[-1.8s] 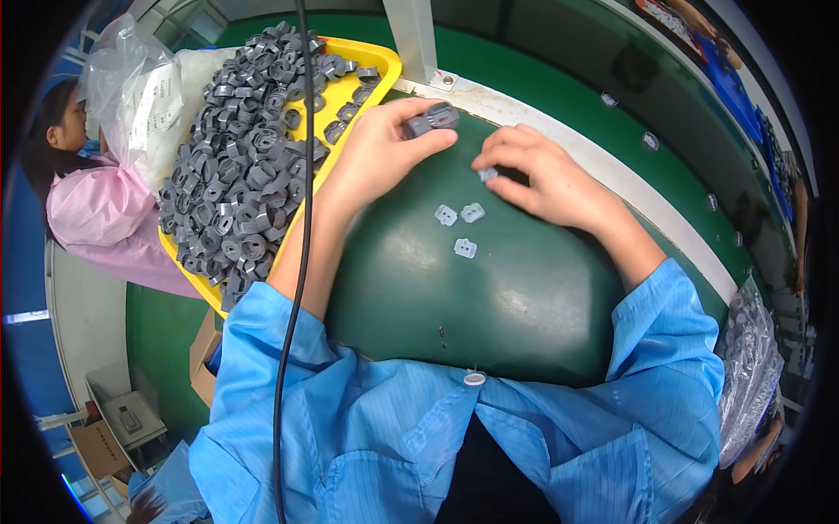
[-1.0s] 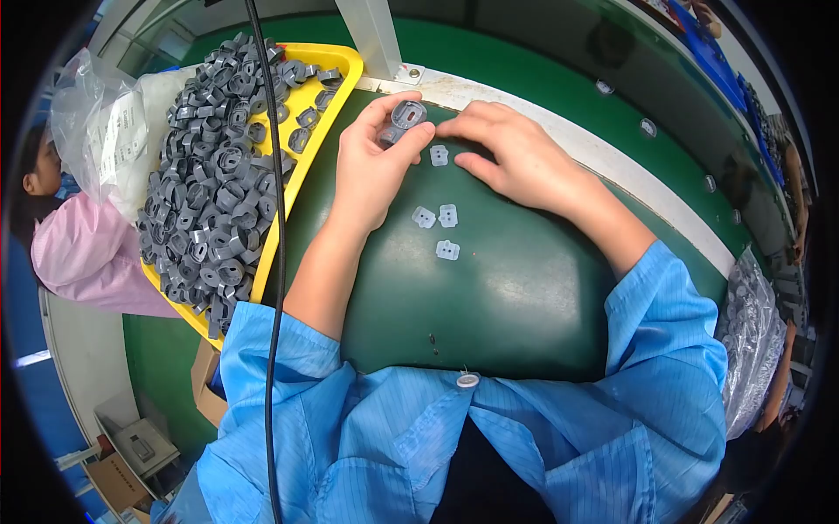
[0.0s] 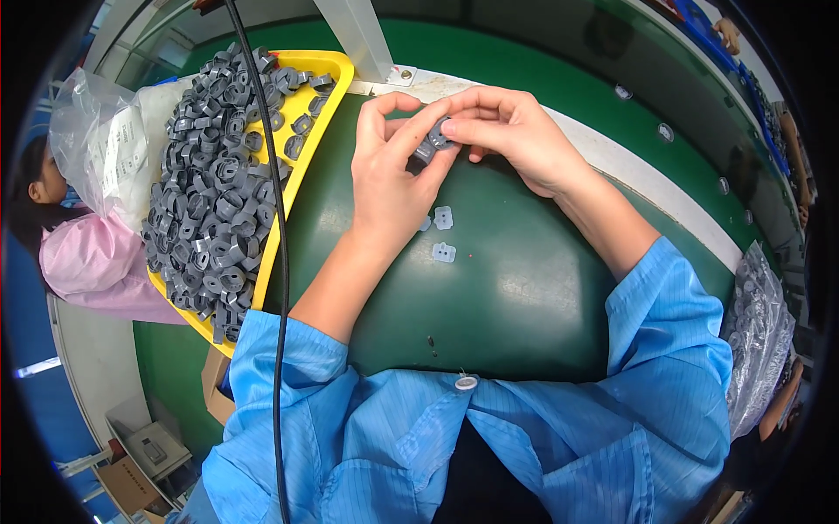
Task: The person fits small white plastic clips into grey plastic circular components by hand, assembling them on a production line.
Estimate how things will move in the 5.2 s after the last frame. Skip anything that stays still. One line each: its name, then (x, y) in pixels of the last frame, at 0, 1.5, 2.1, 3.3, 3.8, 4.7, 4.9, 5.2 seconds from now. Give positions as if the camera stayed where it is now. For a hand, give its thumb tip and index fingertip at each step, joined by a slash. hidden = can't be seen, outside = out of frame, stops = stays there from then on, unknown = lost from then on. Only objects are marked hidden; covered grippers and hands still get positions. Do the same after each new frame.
grey circular plastic component: (442, 134) hidden (653, 103) stops
grey circular plastic component: (423, 152) (409, 128) (401, 131) (454, 169) (448, 144) (521, 45) stops
grey circular plastic component: hidden (398, 139) (390, 148) hidden hidden hidden (388, 124) (382, 118)
small white plastic clip: (443, 217) (443, 217) (429, 202) hidden hidden hidden hidden hidden
left hand: (450, 145)/(451, 100) (430, 142)/(420, 106) (427, 142)/(396, 117) (481, 178)/(475, 144) (489, 148)/(462, 119) (376, 102)/(393, 116) (401, 122)/(399, 116) (402, 111)/(400, 97)
right hand: (445, 121)/(443, 114) (533, 76)/(543, 71) (444, 198)/(448, 186) (486, 159)/(479, 142) (483, 133)/(467, 105) (482, 165)/(470, 133) (445, 236)/(421, 220) (448, 168)/(428, 153)

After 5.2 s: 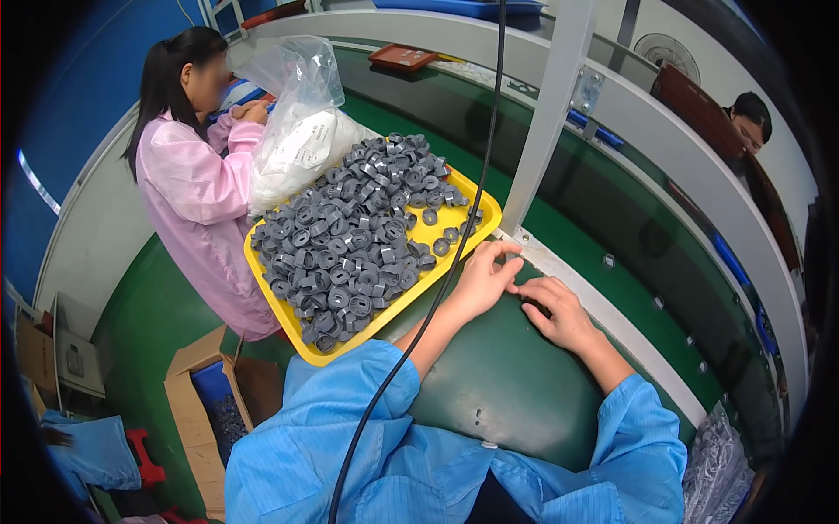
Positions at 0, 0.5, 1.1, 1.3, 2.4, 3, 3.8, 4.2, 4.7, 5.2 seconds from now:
grey circular plastic component: (502, 259) (528, 260) (558, 282) (565, 282) (579, 285) (590, 300) (580, 285) (610, 286) (645, 287) (645, 287)
small white plastic clip: (520, 346) (520, 346) (542, 315) (548, 283) (535, 285) hidden hidden hidden hidden hidden
small white plastic clip: (512, 339) (512, 339) (512, 339) (512, 339) (512, 339) (512, 339) (512, 339) (512, 339) (512, 339) (538, 292)
left hand: (518, 262)/(518, 251) (518, 274)/(516, 245) (528, 296)/(519, 273) (531, 293)/(520, 272) (534, 291)/(534, 273) (537, 317)/(544, 295) (552, 316)/(556, 291) (475, 233)/(489, 224) (456, 236)/(456, 220) (476, 202)/(478, 194)
right hand: (528, 310)/(522, 295) (546, 280)/(541, 277) (543, 315)/(545, 308) (546, 286)/(546, 280) (534, 285)/(535, 283) (532, 306)/(529, 303) (569, 291)/(569, 277) (614, 257)/(619, 248) (537, 302)/(535, 289) (543, 301)/(538, 283)

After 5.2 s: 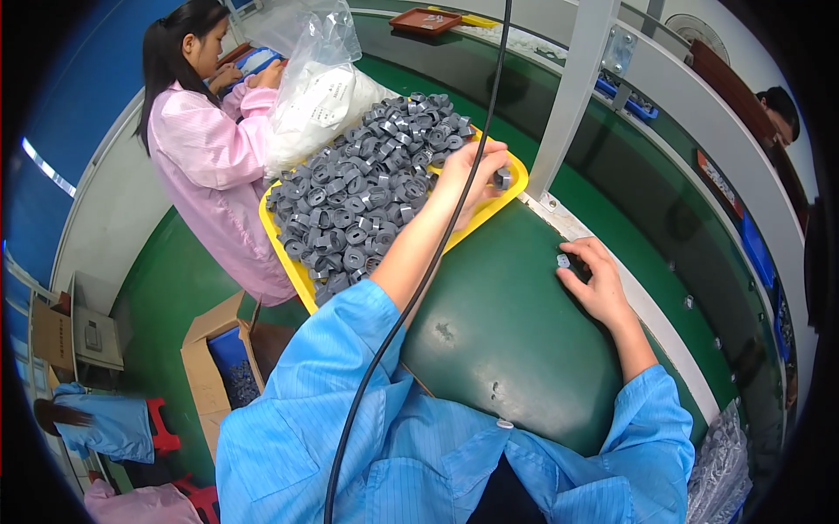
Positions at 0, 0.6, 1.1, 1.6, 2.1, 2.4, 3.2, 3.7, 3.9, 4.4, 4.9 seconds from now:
grey circular plastic component: (502, 178) (570, 227) (583, 233) (589, 244) (585, 251) (576, 277) (567, 245) (558, 224) (559, 234) (611, 227) (662, 221)
grey circular plastic component: hidden hidden (524, 238) (541, 255) (548, 271) (551, 279) hidden hidden hidden (543, 228) (550, 153)
left hand: (501, 161)/(502, 153) (555, 241)/(556, 219) (548, 246)/(544, 215) (559, 254)/(553, 231) (567, 264)/(569, 243) (563, 291)/(576, 273) (567, 240)/(572, 246) (556, 226)/(566, 231) (555, 230)/(565, 231) (563, 232)/(557, 219) (567, 158)/(549, 152)
right hand: (568, 271)/(563, 252) (582, 255)/(582, 249) (557, 263)/(559, 250) (560, 253)/(563, 247) (570, 251)/(567, 248) (571, 287)/(571, 276) (578, 250)/(588, 239) (560, 255)/(573, 244) (554, 261)/(569, 251) (625, 212)/(630, 205) (550, 268)/(548, 263)

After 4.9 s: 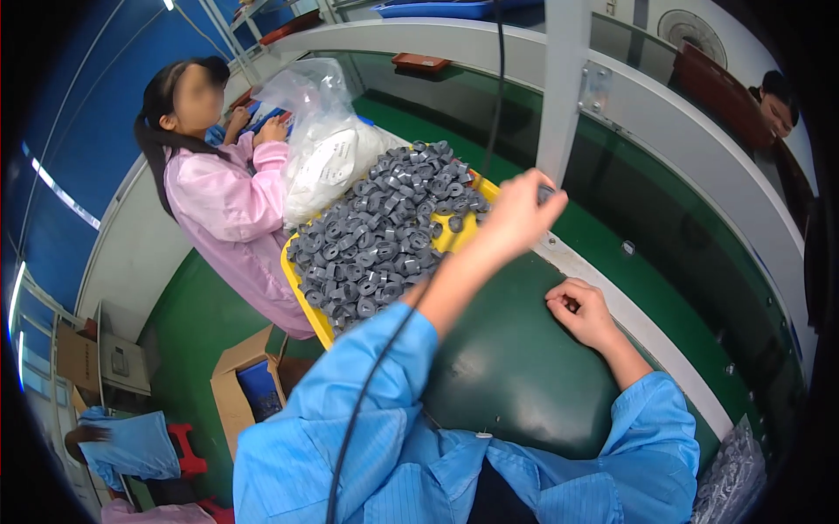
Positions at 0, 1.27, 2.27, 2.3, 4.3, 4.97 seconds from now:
grey circular plastic component: (544, 195) hidden (545, 295) (543, 295) (534, 294) (533, 293)
left hand: (560, 199)/(544, 194) (459, 211)/(451, 194) (562, 296)/(555, 293) (562, 296)/(555, 293) (555, 292)/(545, 291) (554, 292)/(545, 291)
right hand: (552, 305)/(551, 300) (544, 292)/(543, 288) (553, 291)/(549, 281) (552, 291)/(548, 281) (547, 288)/(541, 279) (545, 289)/(540, 277)

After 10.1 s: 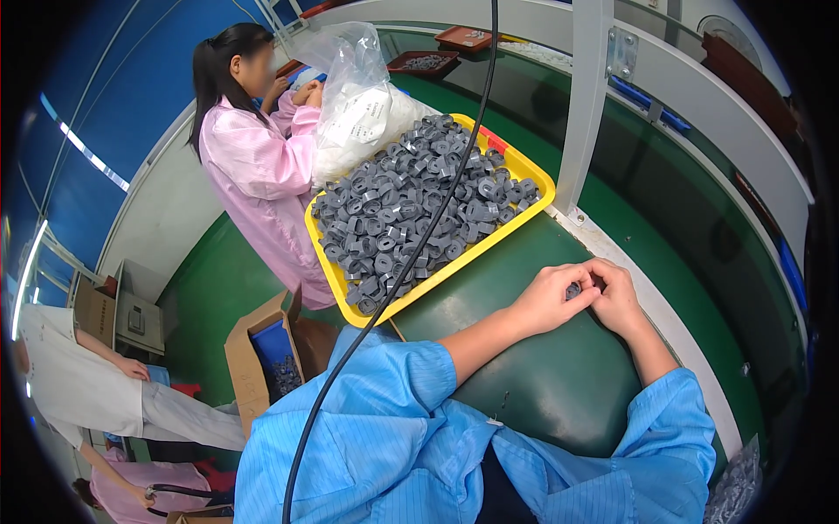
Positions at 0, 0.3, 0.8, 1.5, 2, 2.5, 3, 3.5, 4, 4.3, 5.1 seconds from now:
grey circular plastic component: (574, 291) (574, 291) (584, 287) (601, 273) (599, 278) (583, 290) (579, 277) (564, 235) (576, 249) (581, 249) (583, 251)
right hand: (586, 288)/(582, 276) (585, 288)/(581, 276) (598, 285)/(590, 273) (607, 265)/(605, 260) (603, 269)/(602, 262) (595, 280)/(588, 269) (588, 276)/(587, 271) (582, 278)/(580, 272) (587, 276)/(587, 270) (590, 271)/(590, 266) (592, 269)/(592, 264)

